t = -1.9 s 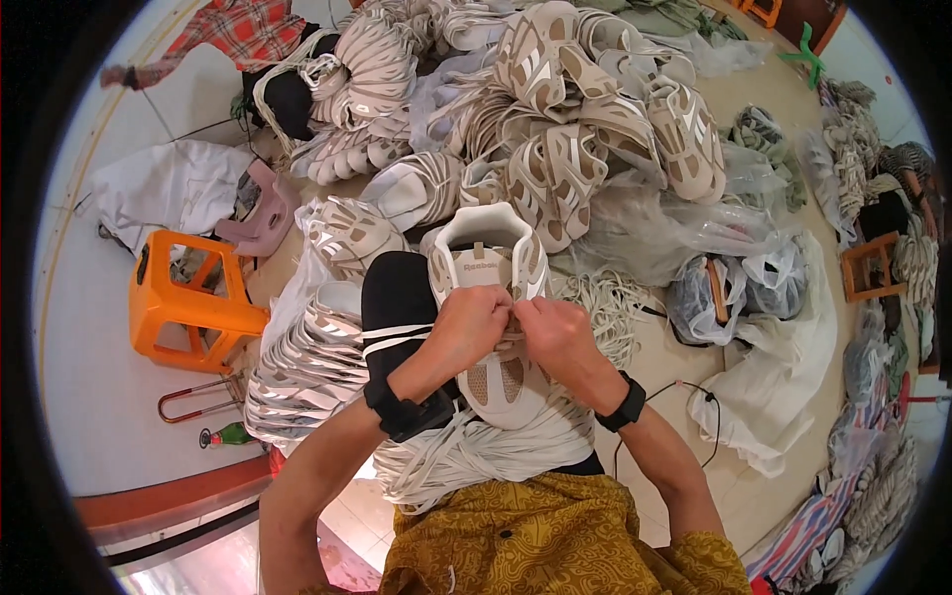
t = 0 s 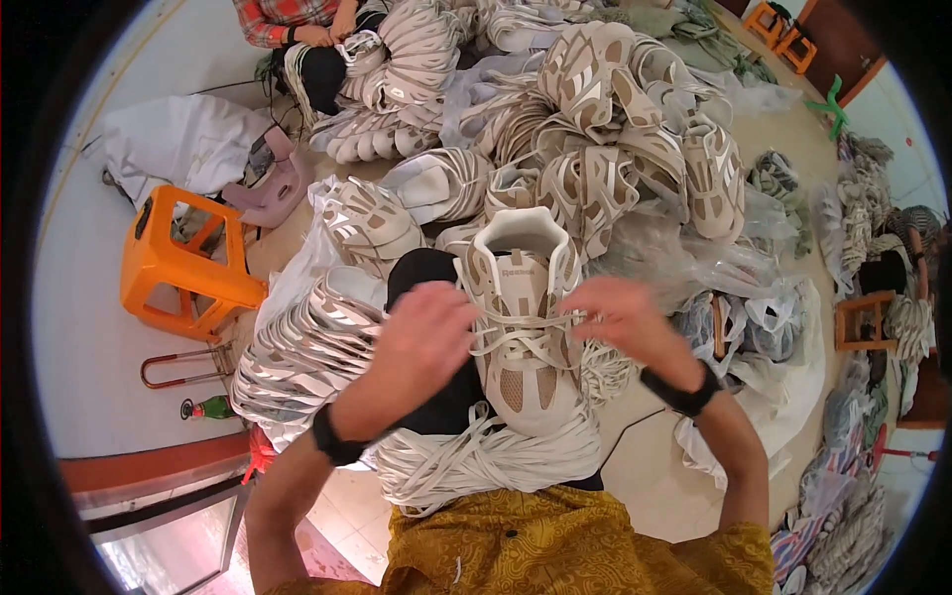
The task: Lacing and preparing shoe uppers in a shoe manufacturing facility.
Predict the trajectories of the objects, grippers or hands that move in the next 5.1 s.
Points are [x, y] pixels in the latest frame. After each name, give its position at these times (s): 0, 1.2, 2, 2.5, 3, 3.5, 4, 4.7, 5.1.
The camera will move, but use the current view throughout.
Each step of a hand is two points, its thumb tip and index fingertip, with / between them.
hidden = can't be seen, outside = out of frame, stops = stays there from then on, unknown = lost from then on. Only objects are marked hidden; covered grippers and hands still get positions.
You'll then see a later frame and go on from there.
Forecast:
left hand: [456, 329]/[465, 304] [465, 311]/[472, 300] [504, 341]/[510, 329] [505, 348]/[507, 338] [492, 341]/[490, 332] [478, 310]/[473, 294] [468, 306]/[461, 301] [386, 305]/[381, 298] [336, 288]/[340, 277]
right hand: [590, 316]/[585, 298] [584, 291]/[577, 288] [530, 352]/[525, 336] [536, 320]/[525, 306] [523, 325]/[518, 310] [580, 320]/[587, 312] [566, 320]/[565, 318] [572, 341]/[569, 331] [592, 304]/[586, 281]

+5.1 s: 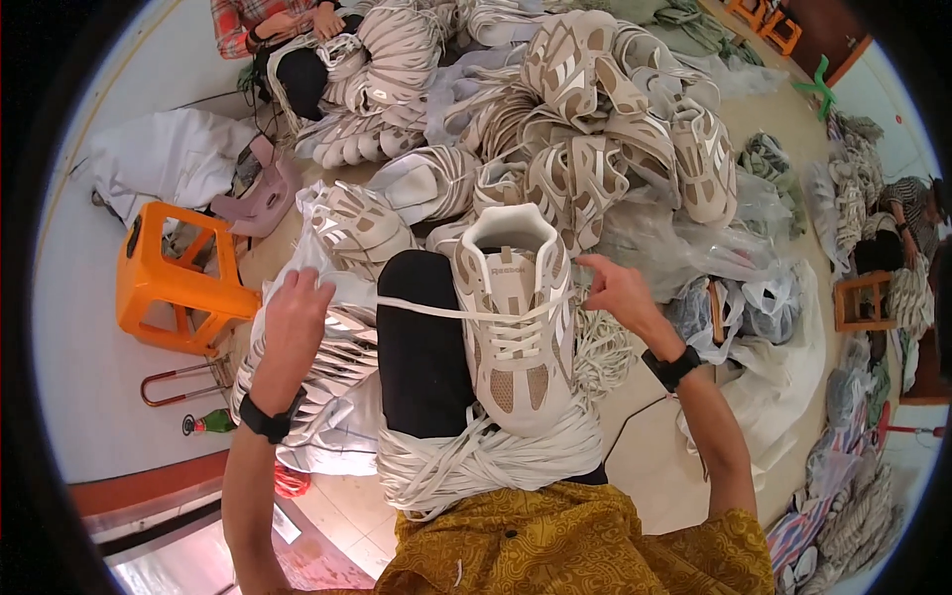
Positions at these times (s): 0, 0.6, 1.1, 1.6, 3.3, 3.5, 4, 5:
flat cream shoelace: [515, 323] [518, 318] [493, 328] [509, 326] [518, 335] [520, 333] [526, 334] [515, 317]
left hand: [324, 297]/[326, 286] [227, 246]/[240, 232] [119, 334]/[114, 328] [206, 270]/[217, 264] [485, 333]/[485, 329] [508, 316]/[504, 315] [521, 313]/[519, 311] [226, 244]/[244, 218]
right hand: [584, 295]/[577, 273] [668, 249]/[654, 230] [891, 257]/[886, 242] [804, 229]/[790, 224] [539, 334]/[540, 328] [541, 327]/[549, 328] [543, 326]/[551, 321] [732, 233]/[723, 245]

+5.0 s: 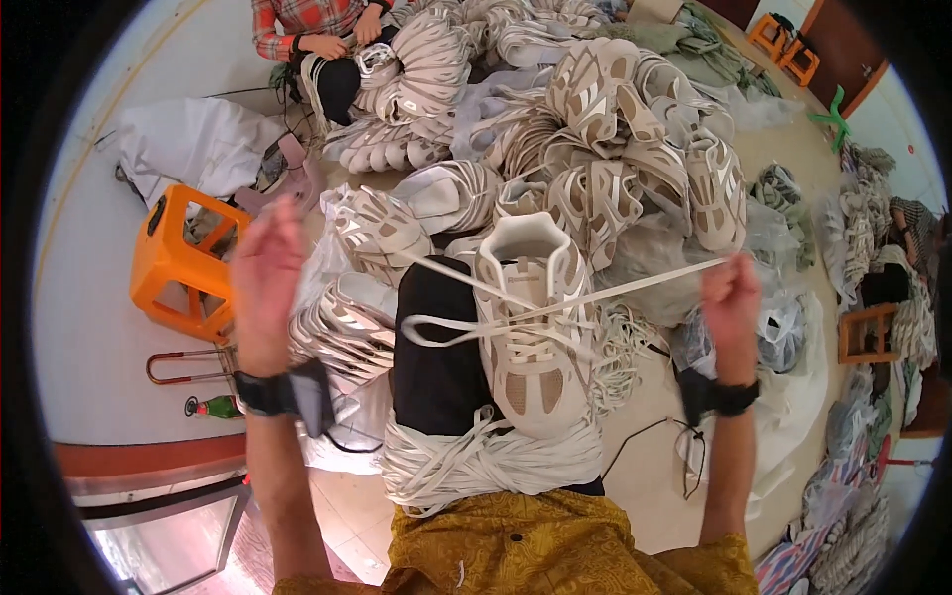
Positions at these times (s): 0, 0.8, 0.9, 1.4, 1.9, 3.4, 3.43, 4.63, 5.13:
left hand: [259, 227]/[279, 205] [460, 326]/[464, 311] [493, 336]/[498, 323] [467, 317]/[466, 311] [410, 278]/[408, 281] [200, 199]/[212, 196] [186, 206]/[197, 202] [520, 290]/[520, 285] [501, 311]/[500, 305]
right hand: [739, 259]/[730, 270] [635, 307]/[630, 298] [577, 329]/[570, 312] [583, 312]/[584, 308] [614, 290]/[617, 295] [656, 197]/[645, 180] [705, 175]/[698, 156] [545, 310]/[550, 308] [547, 317]/[548, 315]

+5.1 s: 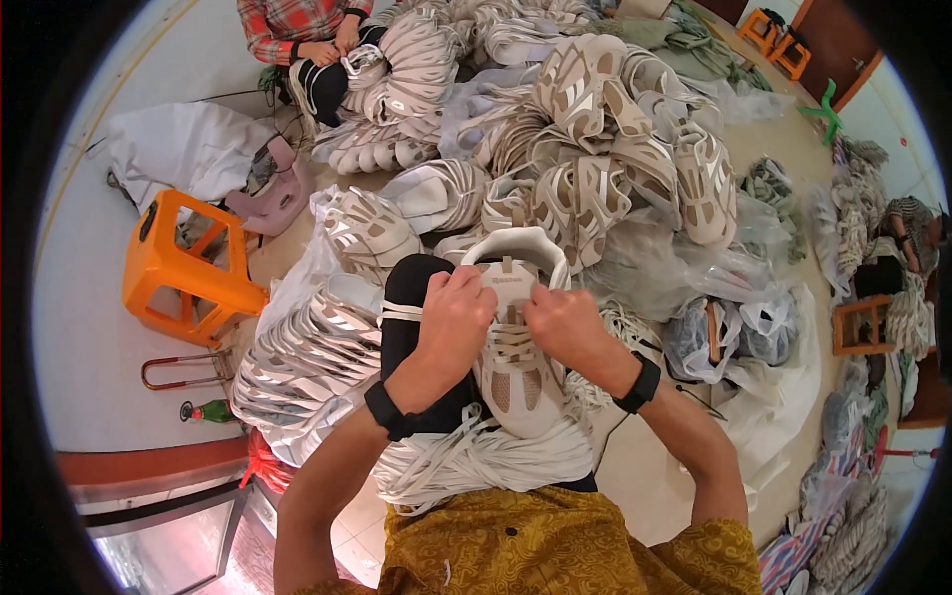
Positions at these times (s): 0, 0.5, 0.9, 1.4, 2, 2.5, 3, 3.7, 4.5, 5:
right hand: [534, 314]/[535, 312] [519, 323]/[521, 320] [516, 324]/[521, 319] [515, 319]/[524, 315] [510, 314]/[511, 310] [521, 322]/[521, 318] [516, 305]/[516, 297] [517, 305]/[521, 300] [541, 310]/[546, 309] [544, 303]/[543, 304]

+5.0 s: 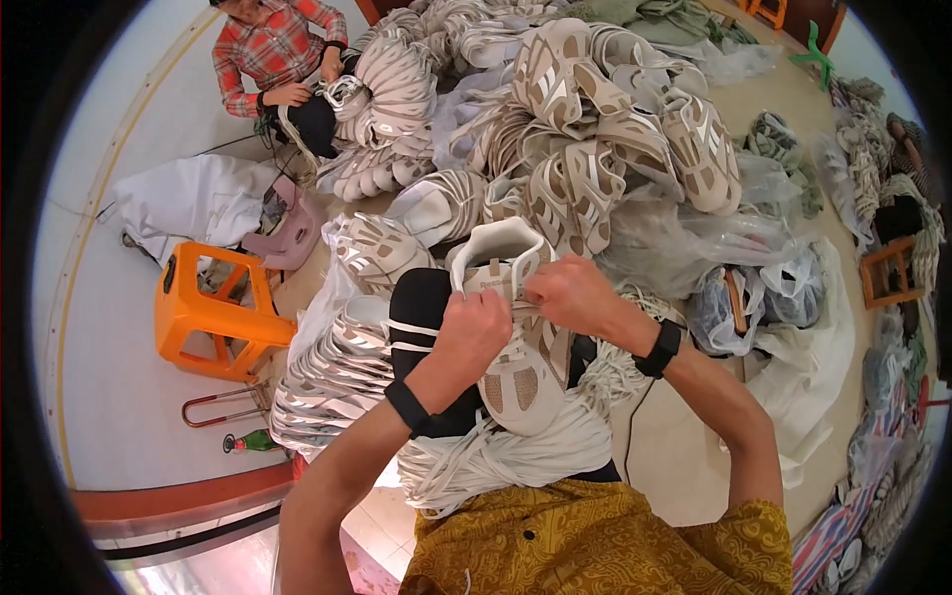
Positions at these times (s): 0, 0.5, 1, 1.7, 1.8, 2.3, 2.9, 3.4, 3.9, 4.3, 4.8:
flat cream shoelace: [515, 327] [512, 328] [504, 325] [499, 318] [497, 316] [494, 313] [519, 320] [519, 323] [513, 322] [505, 319] [494, 318]
left hand: [488, 318]/[491, 315] [491, 313]/[489, 308] [438, 297]/[436, 291] [165, 378]/[164, 376] [190, 369]/[189, 368] [193, 327]/[188, 315] [390, 306]/[397, 285] [487, 312]/[485, 306] [417, 319]/[416, 317] [412, 296]/[418, 289] [179, 328]/[184, 317]
right hand: [543, 298]/[542, 299] [533, 302]/[527, 297] [542, 292]/[542, 287] [746, 162]/[749, 161] [760, 159]/[764, 160] [857, 180]/[861, 181] [876, 218]/[878, 223] [574, 297]/[575, 287] [574, 311]/[566, 309] [709, 236]/[697, 208] [875, 238]/[869, 226]

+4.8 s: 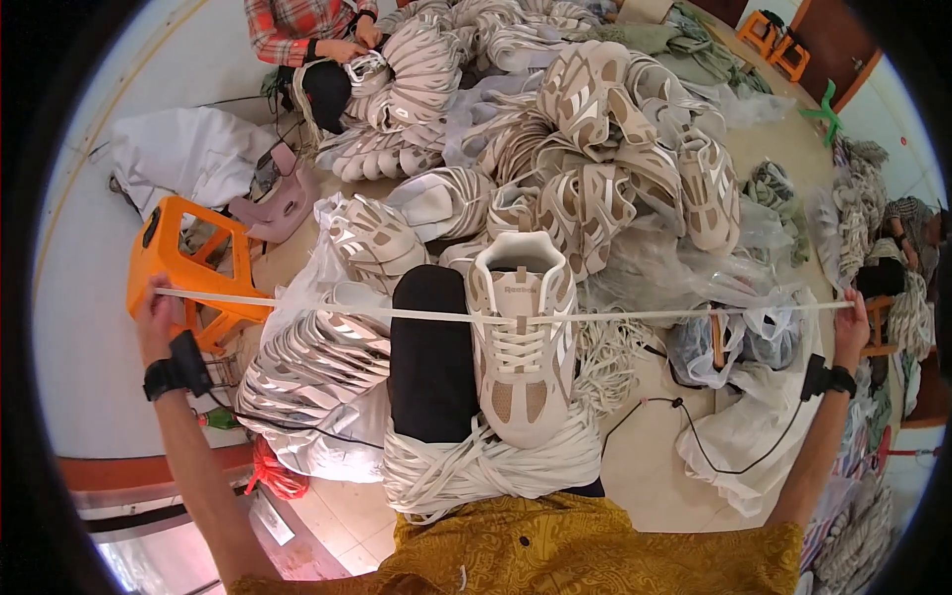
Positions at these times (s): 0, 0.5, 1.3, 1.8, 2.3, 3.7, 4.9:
left hand: [153, 286]/[160, 274] [221, 274]/[229, 268] [493, 333]/[497, 319] [492, 318]/[482, 319] [521, 305]/[522, 305] [409, 251]/[437, 237] [376, 267]/[385, 262]
right hand: [858, 297]/[854, 286] [686, 270]/[677, 249] [518, 338]/[513, 335] [558, 328]/[556, 328] [552, 328]/[555, 324] [559, 309]/[556, 309] [708, 304]/[700, 300]

